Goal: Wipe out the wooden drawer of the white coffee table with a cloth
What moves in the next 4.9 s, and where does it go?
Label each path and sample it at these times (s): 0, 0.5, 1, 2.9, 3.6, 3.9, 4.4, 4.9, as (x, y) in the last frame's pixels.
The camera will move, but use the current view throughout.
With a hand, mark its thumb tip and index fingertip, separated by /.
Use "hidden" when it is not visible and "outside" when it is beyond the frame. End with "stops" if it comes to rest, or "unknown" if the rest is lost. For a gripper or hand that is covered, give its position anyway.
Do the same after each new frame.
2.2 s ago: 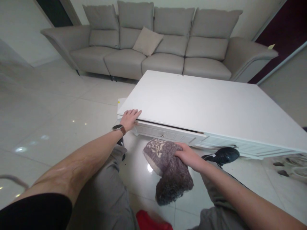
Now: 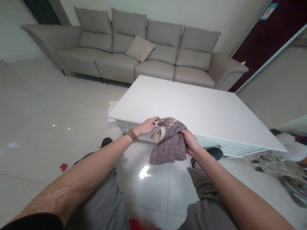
purple-brown patterned cloth: (168, 141) (161, 150) (157, 158) (148, 133) (152, 152) (163, 136) (165, 121) (163, 120)
left hand: (158, 127)/(162, 125) (155, 148)/(155, 137) (146, 127)/(145, 125) (138, 119)/(143, 121) (152, 131)/(155, 139) (149, 130)/(149, 129) (144, 114)/(141, 110) (145, 115)/(145, 107)
right hand: (177, 131)/(172, 128) (166, 136)/(164, 134) (161, 140)/(159, 138) (165, 133)/(155, 134) (159, 149)/(156, 145) (177, 132)/(175, 128) (186, 122)/(187, 117) (181, 123)/(188, 117)

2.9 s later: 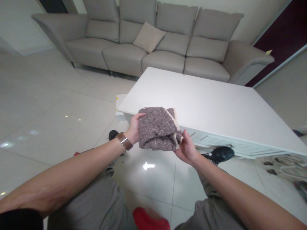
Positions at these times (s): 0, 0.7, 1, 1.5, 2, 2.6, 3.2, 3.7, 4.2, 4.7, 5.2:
purple-brown patterned cloth: (159, 128) (163, 148) (174, 132) (177, 116) (173, 115) (172, 117) (178, 107) (175, 111) (176, 126) (165, 133) (167, 128)
left hand: (149, 113)/(154, 115) (163, 126)/(165, 135) (160, 126)/(160, 124) (155, 108)/(151, 104) (154, 109)/(154, 101) (159, 112)/(157, 111) (165, 95)/(165, 87) (158, 123)/(165, 113) (156, 118)/(155, 118) (151, 134)/(150, 135) (143, 124)/(147, 121)
right hand: (179, 130)/(166, 130) (170, 145)/(166, 141) (189, 128)/(188, 125) (199, 119)/(201, 113) (192, 119)/(199, 113) (190, 119)/(189, 112) (200, 103)/(204, 103) (191, 130)/(187, 120) (209, 117)/(208, 114) (187, 120)/(185, 118) (195, 118)/(192, 117)

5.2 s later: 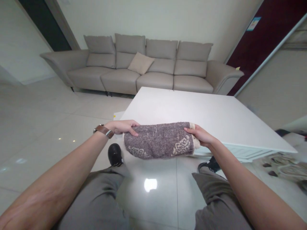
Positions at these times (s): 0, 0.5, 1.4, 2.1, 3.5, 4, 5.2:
purple-brown patterned cloth: (161, 140) (168, 118) (168, 117) (169, 114) (168, 116) (171, 120) (164, 124)
left hand: (139, 138)/(143, 136) (156, 127)/(157, 119) (153, 118)/(151, 116) (153, 97)/(152, 95) (152, 123)/(156, 121) (154, 127)/(158, 125) (151, 134)/(155, 126)
right hand: (183, 129)/(181, 128) (185, 125)/(186, 120) (191, 121)/(191, 121) (189, 104)/(192, 102) (188, 128)/(183, 124) (193, 127)/(189, 124) (165, 137)/(161, 134)

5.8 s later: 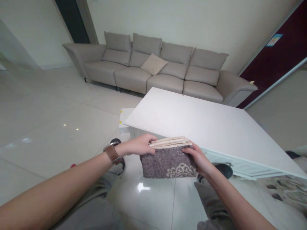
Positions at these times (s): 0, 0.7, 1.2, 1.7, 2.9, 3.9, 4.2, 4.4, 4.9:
purple-brown patterned cloth: (168, 158) (164, 163) (168, 177) (176, 179) (177, 183) (182, 198) (185, 196) stops
wooden drawer with white front: (163, 145) (163, 145) (164, 145) (163, 144) (164, 148) (162, 153) (163, 153) (162, 155) (159, 160)
left hand: (155, 155)/(160, 150) (149, 153)/(154, 152) (161, 156)/(166, 148) (163, 156)/(164, 152) (157, 154)/(160, 150) (158, 167)/(158, 166) (158, 169)/(157, 168) (157, 173)/(155, 172) (154, 196)/(153, 189)
right hand: (182, 150)/(179, 143) (170, 169)/(169, 168) (179, 175)/(175, 176) (186, 176)/(180, 176) (183, 180)/(177, 178) (184, 195)/(176, 187) (185, 192)/(177, 186) (186, 190)/(179, 184) (189, 186)/(180, 181)

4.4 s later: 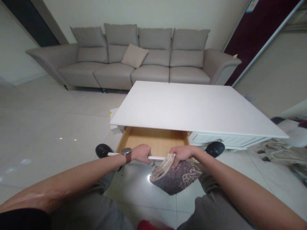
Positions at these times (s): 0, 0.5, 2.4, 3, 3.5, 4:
purple-brown patterned cloth: (175, 175) (175, 176) hidden (160, 148) (138, 142) (142, 140)
wooden drawer with white front: (154, 145) (151, 151) (149, 152) stops
left hand: (149, 162)/(148, 162) (148, 182)/(147, 177) (160, 162)/(167, 159) (162, 183)/(166, 175) unknown

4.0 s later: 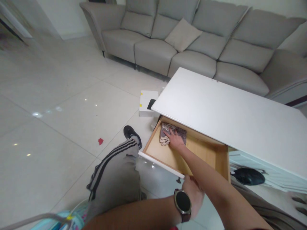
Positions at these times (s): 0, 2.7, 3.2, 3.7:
purple-brown patterned cloth: (172, 135) (210, 147) (188, 136) (181, 135)
right hand: (173, 141)/(164, 131) (212, 148)/(220, 145) (188, 135)/(194, 134) (184, 137)/(188, 130)

